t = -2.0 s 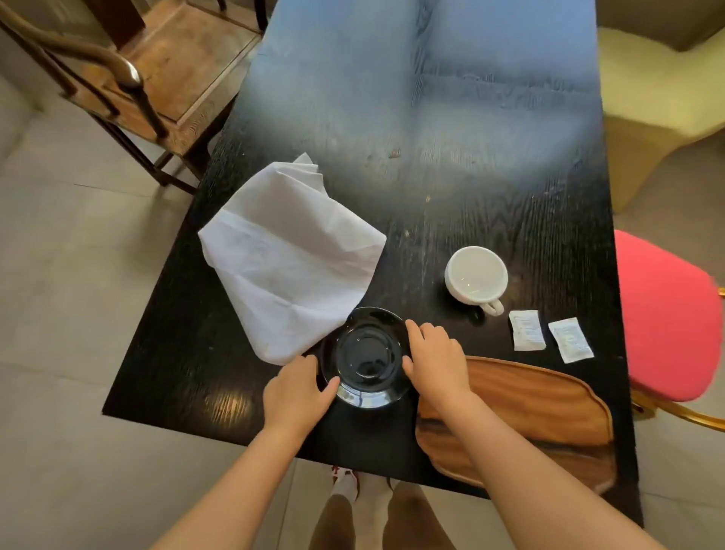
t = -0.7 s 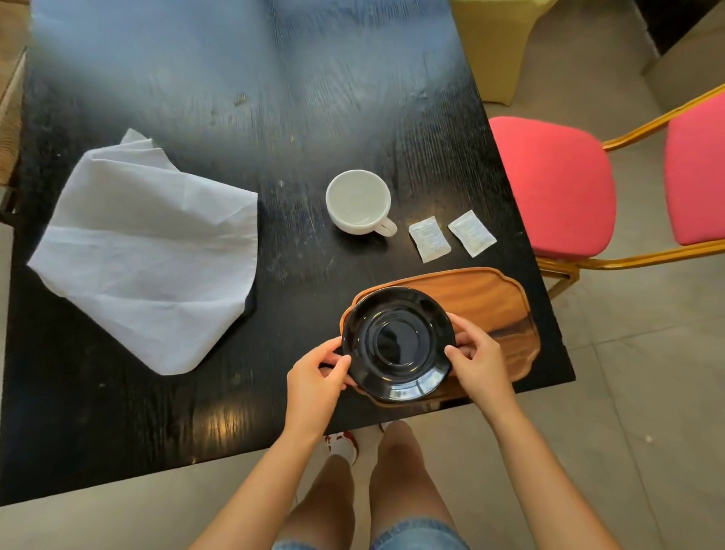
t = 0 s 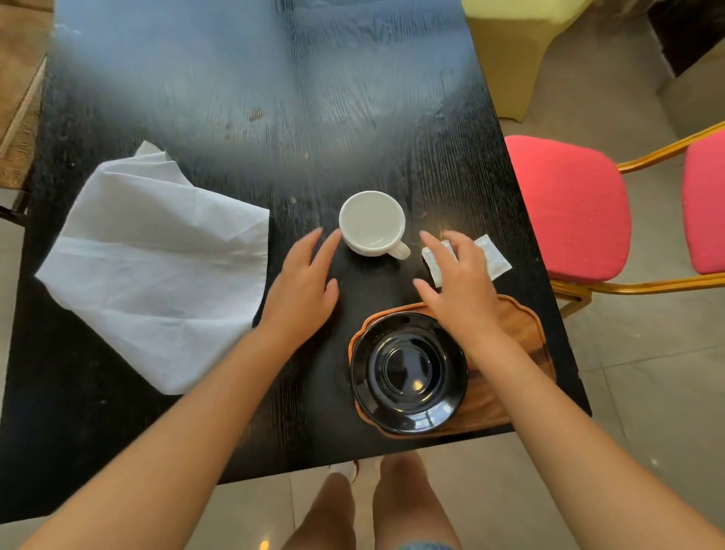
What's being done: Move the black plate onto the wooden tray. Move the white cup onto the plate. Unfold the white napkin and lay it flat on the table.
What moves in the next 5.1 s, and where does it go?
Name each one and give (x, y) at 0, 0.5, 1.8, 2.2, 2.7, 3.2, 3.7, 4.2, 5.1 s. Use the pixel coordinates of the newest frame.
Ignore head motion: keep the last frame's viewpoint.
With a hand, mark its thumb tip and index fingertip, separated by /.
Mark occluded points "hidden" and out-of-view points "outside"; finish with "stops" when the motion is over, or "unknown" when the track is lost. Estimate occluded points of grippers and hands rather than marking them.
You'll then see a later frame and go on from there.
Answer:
white cup: (373, 223) (366, 231) (410, 371) (410, 375) (410, 374) (379, 374) stops
white cloth napkin: (159, 266) (159, 266) (159, 266) (159, 266) (159, 266) (159, 266) (159, 266) (148, 271) (4, 267)
left hand: (331, 279)/(334, 230) (353, 283)/(363, 238) (382, 383)/(379, 359) (384, 390)/(379, 363) (381, 391)/(374, 352) (365, 378)/(358, 345) (259, 336)/(225, 315) (198, 331)/(186, 323) outside
right hand: (417, 281)/(427, 234) (413, 258)/(391, 226) (439, 369)/(435, 340) (437, 373)/(435, 341) (439, 374)/(436, 341) (445, 360)/(450, 323) (285, 303)/(251, 275) (216, 316)/(220, 318) (120, 136)/(149, 151)

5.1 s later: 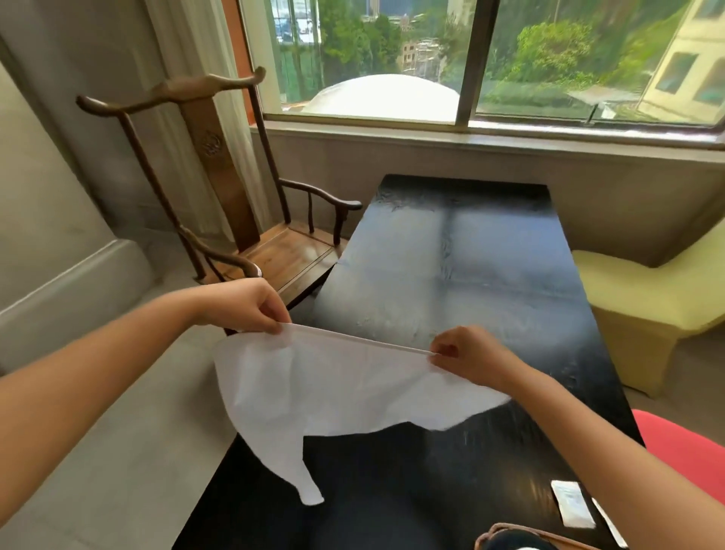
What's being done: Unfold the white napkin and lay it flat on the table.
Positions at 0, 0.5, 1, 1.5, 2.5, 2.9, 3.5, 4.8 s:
white cloth napkin: (340, 386) (362, 264) (364, 336) (373, 384) (357, 454) stops
left hand: (281, 331)/(294, 335) (271, 161)/(278, 164) (277, 361)/(281, 357) (278, 455)/(284, 448) (210, 548)/(216, 549) (295, 526)/(298, 483) (284, 492)/(279, 453) (341, 389)/(348, 364)
right hand: (435, 356)/(441, 364) (473, 169)/(472, 180) (440, 406)/(436, 401) (424, 497)/(421, 488) outside (360, 545)/(370, 506) (400, 529)/(427, 500) (401, 397)/(408, 375)

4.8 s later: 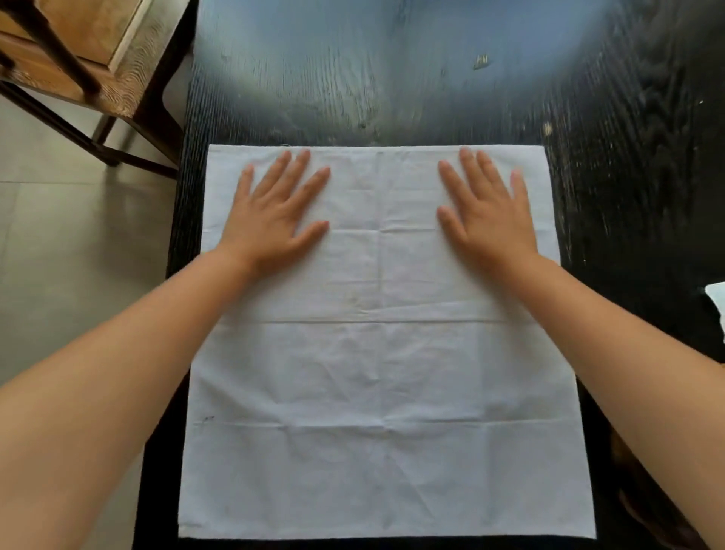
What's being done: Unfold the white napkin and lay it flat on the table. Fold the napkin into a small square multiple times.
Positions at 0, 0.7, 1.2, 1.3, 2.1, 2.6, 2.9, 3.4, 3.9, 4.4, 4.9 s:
white cloth napkin: (381, 324) (381, 324) (378, 328) (375, 338) (382, 429) (382, 340) (379, 318) (381, 307) stops
left hand: (324, 219)/(322, 167) (288, 360)/(273, 296) outside/(284, 504) outside/(280, 524) outside (242, 265)/(247, 264) (257, 238)/(261, 240) (253, 216)/(258, 214) (370, 276)/(366, 231) (255, 260)/(217, 215) (366, 328)/(354, 276)
right hand: (442, 207)/(445, 161) (467, 346)/(479, 286) outside/(483, 490) outside/(487, 505) outside (518, 270)/(513, 269) (495, 240)/(494, 244) (501, 210)/(496, 215) (392, 279)/(399, 237) (510, 263)/(548, 219) (400, 345)/(413, 293)

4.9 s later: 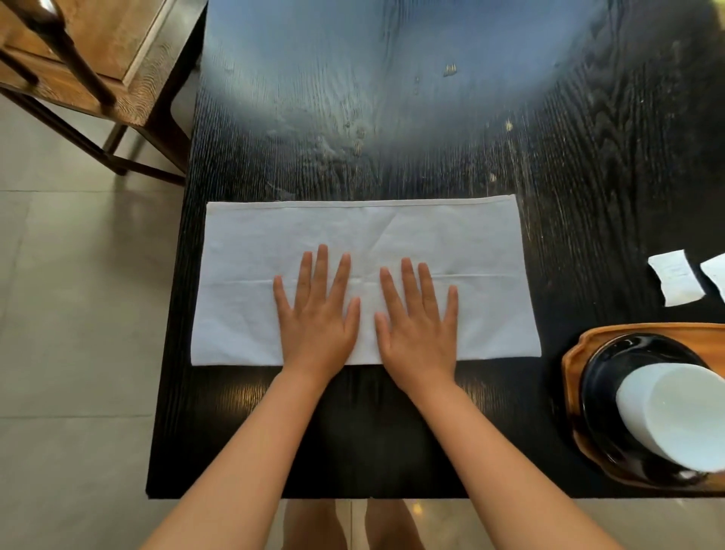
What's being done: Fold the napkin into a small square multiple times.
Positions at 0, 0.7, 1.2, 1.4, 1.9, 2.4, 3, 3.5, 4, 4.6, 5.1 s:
white cloth napkin: (365, 281) (365, 281) (365, 281) (365, 281) (361, 369) (350, 377) (303, 362) (284, 369) (310, 373) (390, 391) (390, 391)
left hand: (351, 297)/(340, 252) (277, 369)/(249, 323) (322, 404)/(292, 354) (419, 422)/(406, 365) (424, 422)/(411, 366) (467, 340)/(458, 340) (242, 329)/(251, 319) (202, 356)/(199, 342) (230, 358)/(225, 352) (326, 347)/(319, 302) (325, 346)/(316, 300)
right hand: (382, 312)/(393, 268) (468, 374)/(492, 328) (506, 427)/(535, 385) (528, 453)/(555, 413) (534, 437)/(534, 442) (495, 415)/(498, 420) (225, 423)/(226, 415) (185, 442)/(186, 431) (271, 443)/(264, 389) (342, 348)/(350, 303) (443, 346)/(479, 302)

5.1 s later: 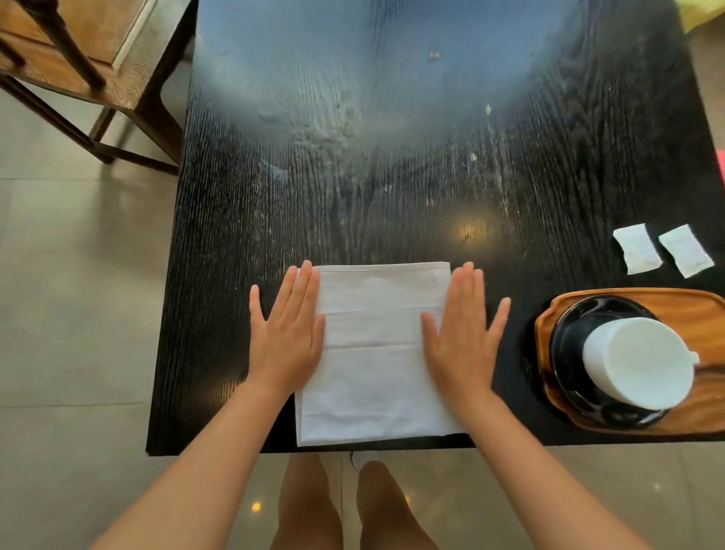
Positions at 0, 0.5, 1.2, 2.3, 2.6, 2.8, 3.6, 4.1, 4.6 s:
white cloth napkin: (378, 350) (378, 350) (378, 350) (377, 379) (377, 346) (377, 338) (373, 336) (373, 336) (367, 352)
left hand: (317, 312)/(308, 270) (319, 312)/(309, 269) (337, 415)/(325, 359) (310, 410)/(313, 378) (299, 384)/(299, 375) (298, 355)/(298, 359) (372, 335)/(365, 294) (322, 340)/(312, 293) (400, 329)/(397, 264)
right hand: (427, 310)/(460, 270) (426, 390)/(439, 342) (427, 392)/(442, 342) (441, 416)/(439, 382) (454, 371)/(453, 380) (454, 353)/(452, 364) (385, 336)/(385, 292) (419, 339)/(427, 291) (377, 479)/(392, 417)

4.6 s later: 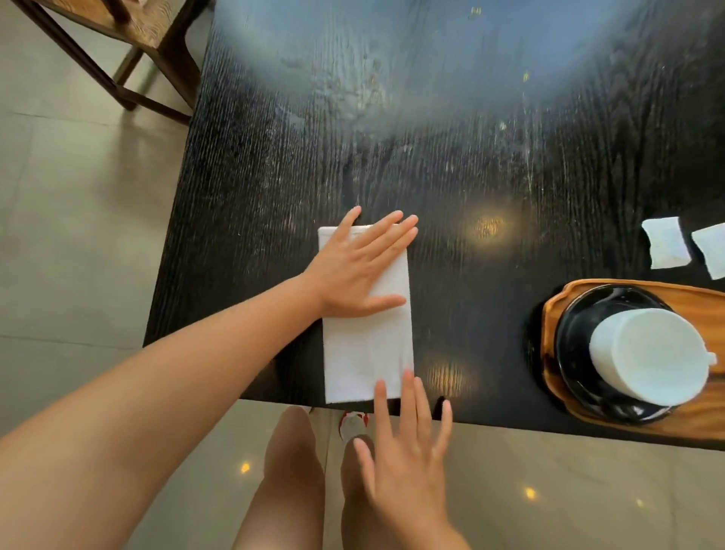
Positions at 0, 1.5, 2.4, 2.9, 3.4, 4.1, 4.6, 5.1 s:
white cloth napkin: (366, 314) (369, 307) (375, 263) (374, 261) (374, 261) (376, 262) (364, 285) (378, 287)
left hand: (402, 294)/(408, 228) (330, 327)/(344, 302) (332, 272)/(320, 228) (366, 267)/(365, 223) (341, 252)/(320, 225) (347, 248)/(362, 236) (326, 269)/(345, 257) (334, 278)/(340, 266)
right hand: (360, 440)/(383, 383) (398, 397)/(387, 335) (404, 271)/(435, 249) (381, 265)/(390, 219) (380, 267)/(393, 219) (383, 267)/(404, 217) (396, 288)/(390, 273) (421, 289)/(415, 278)

